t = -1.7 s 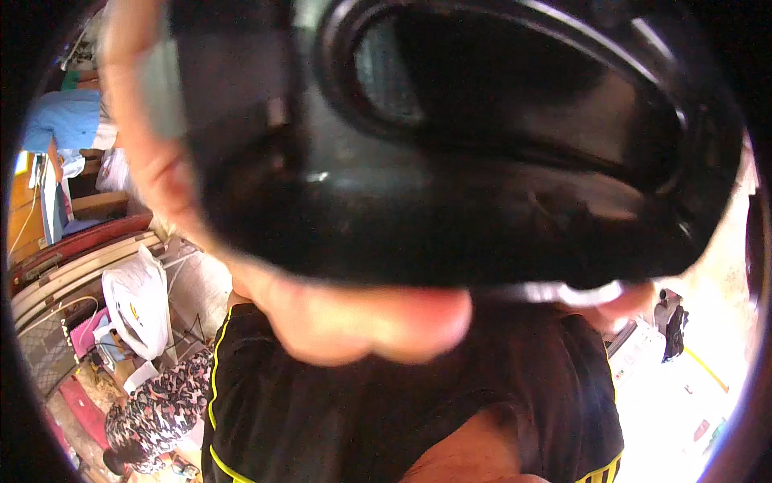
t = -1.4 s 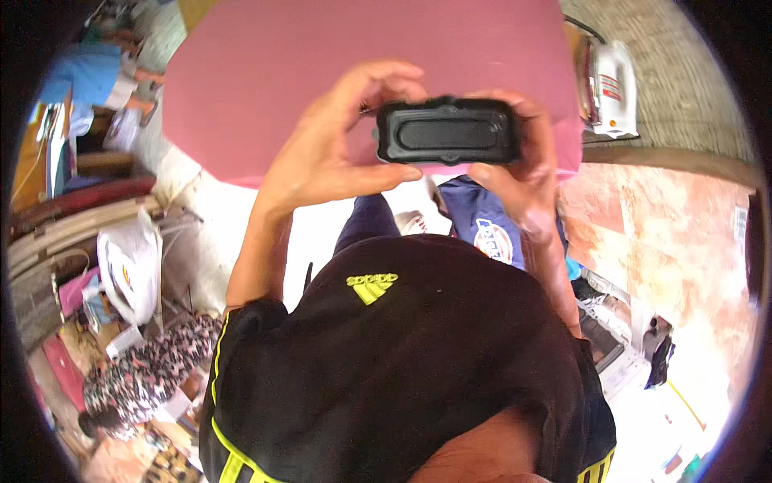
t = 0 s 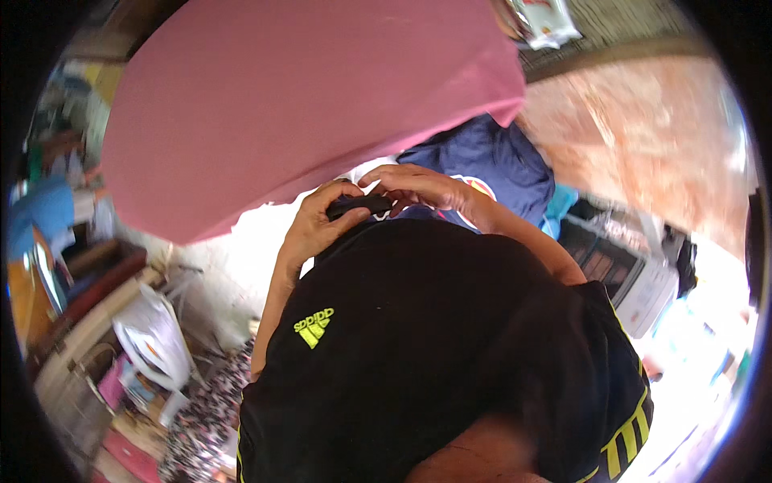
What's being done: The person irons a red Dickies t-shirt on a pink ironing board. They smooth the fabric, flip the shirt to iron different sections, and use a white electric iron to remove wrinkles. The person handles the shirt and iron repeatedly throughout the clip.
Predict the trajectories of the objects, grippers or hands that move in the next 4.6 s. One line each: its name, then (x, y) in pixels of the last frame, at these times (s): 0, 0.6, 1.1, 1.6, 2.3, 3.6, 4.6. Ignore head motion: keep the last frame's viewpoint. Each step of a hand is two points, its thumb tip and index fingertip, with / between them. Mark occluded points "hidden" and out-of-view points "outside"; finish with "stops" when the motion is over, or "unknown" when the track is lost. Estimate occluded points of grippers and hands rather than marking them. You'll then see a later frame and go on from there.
black plastic case: (359, 206) (404, 209) (348, 136) (335, 99) (328, 95) hidden hidden
left hand: (364, 212)/(360, 197) (392, 194)/(391, 194) (348, 131)/(341, 136) (333, 96)/(331, 98) (330, 101)/(327, 97) (404, 151)/(405, 135) (221, 45)/(203, 28)
right hand: (382, 174)/(365, 192) (439, 199)/(413, 201) (403, 229)/(386, 226) (421, 235)/(413, 229) (416, 259)/(417, 258) (466, 110)/(469, 101) (243, 41)/(248, 8)

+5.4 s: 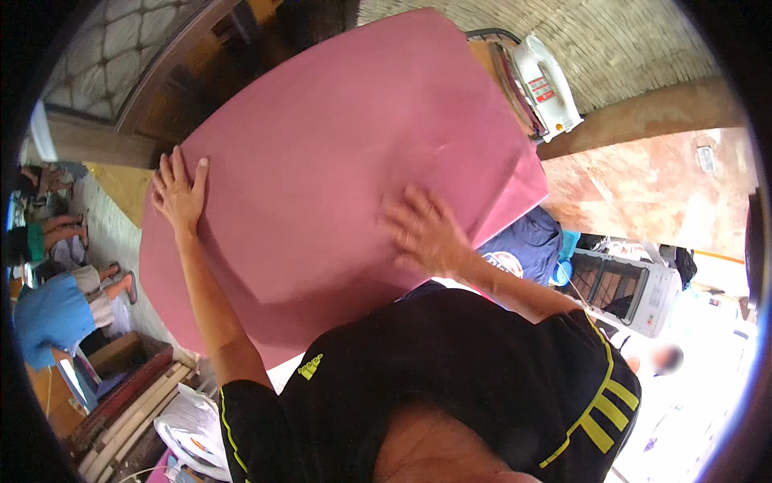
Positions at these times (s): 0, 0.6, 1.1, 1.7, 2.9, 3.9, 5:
red Dickies t-shirt: (201, 230) (201, 230) (225, 232) (224, 232) (113, 296) (256, 218) (227, 222)
left hand: (205, 162)/(176, 146) (191, 286)/(167, 272) (228, 284)/(229, 288) (223, 284)/(225, 288) (104, 384)/(92, 384) (295, 322)/(272, 317) (284, 266)/(267, 253)
right hand: (393, 254)/(379, 215) (275, 149)/(271, 116) (261, 154)/(257, 117) (261, 156)/(260, 116) (179, 328)/(135, 299) (381, 195)/(370, 186) (336, 146)/(321, 144)

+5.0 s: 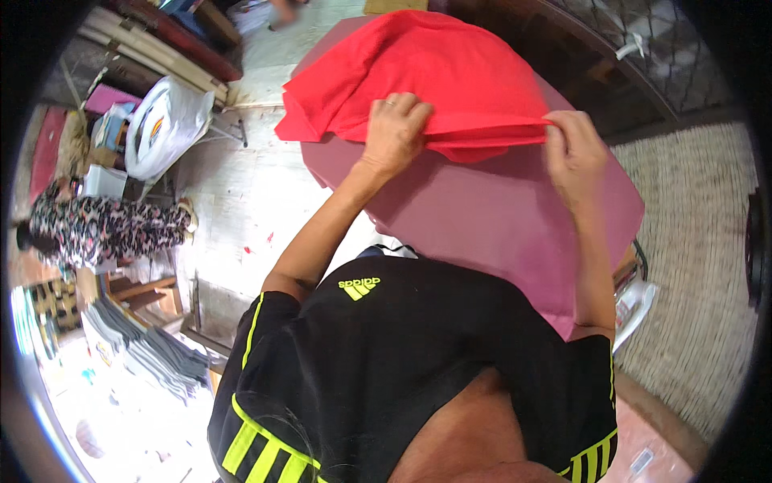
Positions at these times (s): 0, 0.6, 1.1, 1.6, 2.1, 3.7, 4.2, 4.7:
red Dickies t-shirt: (416, 78) (363, 29) (204, 16) (170, 116) (101, 140) (109, 55) (434, 113) (459, 127)
left hand: (414, 128)/(426, 107) (161, 117)/(163, 108) (127, 200)/(126, 208) (62, 226)/(66, 212) (44, 294)/(40, 286) unknown

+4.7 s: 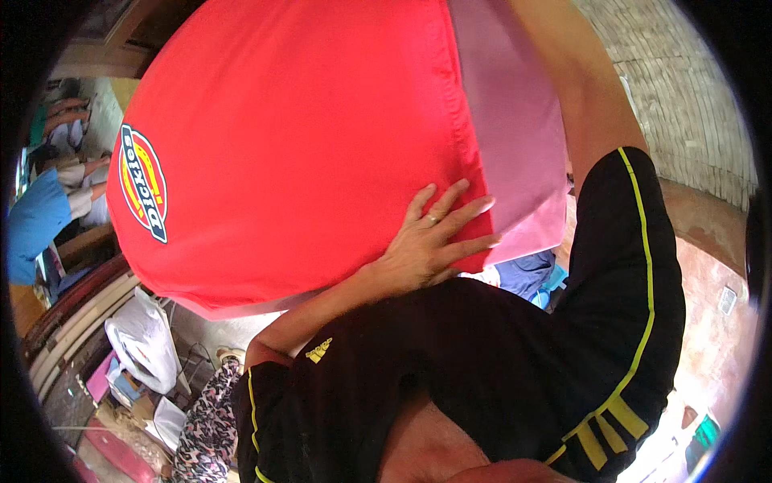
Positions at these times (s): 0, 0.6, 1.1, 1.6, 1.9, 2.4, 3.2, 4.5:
red Dickies t-shirt: (302, 157) (311, 183) (350, 165) (378, 163) (365, 149) (378, 149) (260, 180) (364, 151)
left hand: (462, 269)/(494, 241) (493, 267)/(513, 233) (424, 9)/(460, 11) (455, 1)/(459, 1) outside outside (282, 191)/(230, 160) (373, 236)/(389, 202)

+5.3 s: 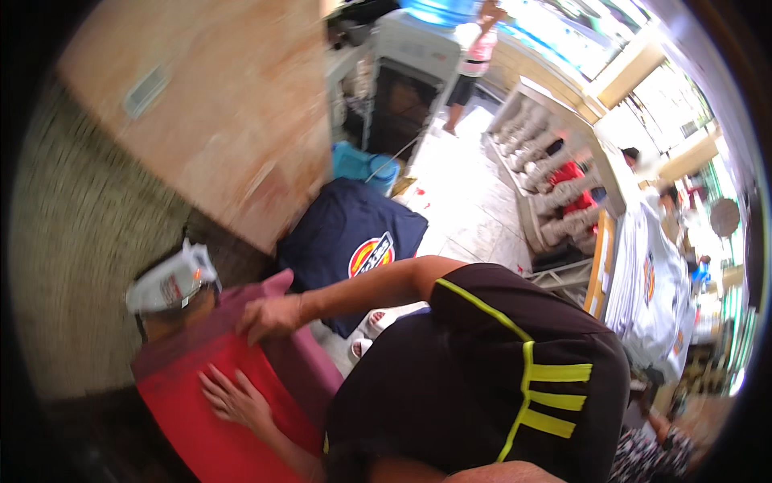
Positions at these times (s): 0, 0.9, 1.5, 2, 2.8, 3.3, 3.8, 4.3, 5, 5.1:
red Dickies t-shirt: (223, 435) (249, 430) (264, 462) (302, 478) outside outside outside outside outside outside
left hand: (237, 371)/(210, 366) (167, 370)/(163, 367) (274, 335)/(240, 340) (342, 405)/(312, 420) outside (452, 459)/(456, 450) (472, 445)/(486, 424) outside (306, 400)/(267, 415) (301, 375)/(260, 382)
right hand: (261, 344)/(253, 347) (264, 322)/(258, 307) (235, 326)/(220, 324) (231, 369)/(211, 374) (225, 368)/(207, 372) (223, 369)/(202, 369) (229, 382)/(208, 385) (246, 402)/(228, 411) (233, 354)/(213, 359) (192, 325)/(172, 325)

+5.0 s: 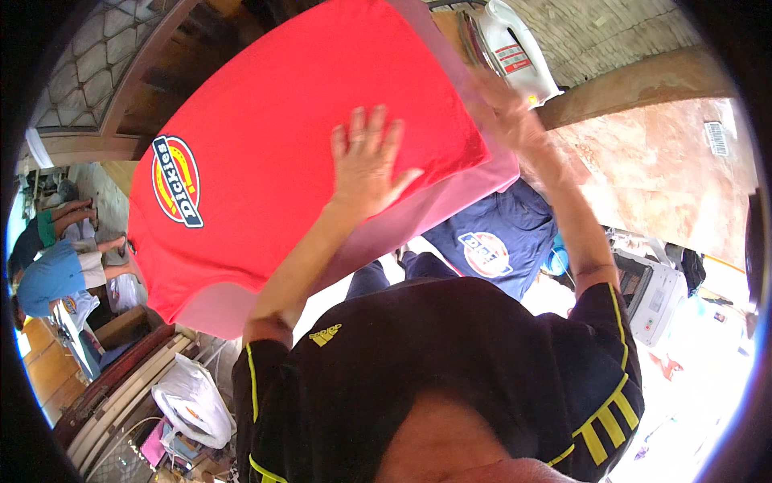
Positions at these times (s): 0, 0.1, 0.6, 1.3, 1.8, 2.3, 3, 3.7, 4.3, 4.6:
white electric iron: (511, 57) (511, 57) (523, 67) (430, 54) (469, 105) (438, 123) (355, 76) (250, 120) (255, 92) (308, 135)
left hand: (413, 172)/(396, 123) (444, 171)/(437, 124) (466, 183)/(473, 151) (467, 190)/(475, 176) (394, 173)/(351, 129) (387, 171)/(344, 132) (325, 170)/(280, 151) (242, 198)/(210, 191) stops
right hand: (476, 103)/(473, 80) (509, 68)/(512, 47) (522, 34)/(526, 47) (403, 8)/(415, 11) (466, 82)/(464, 59) (428, 99)/(418, 81) (313, 42)/(336, 51) (208, 102)/(235, 98) (207, 74)/(231, 67) (270, 121)/(288, 109)

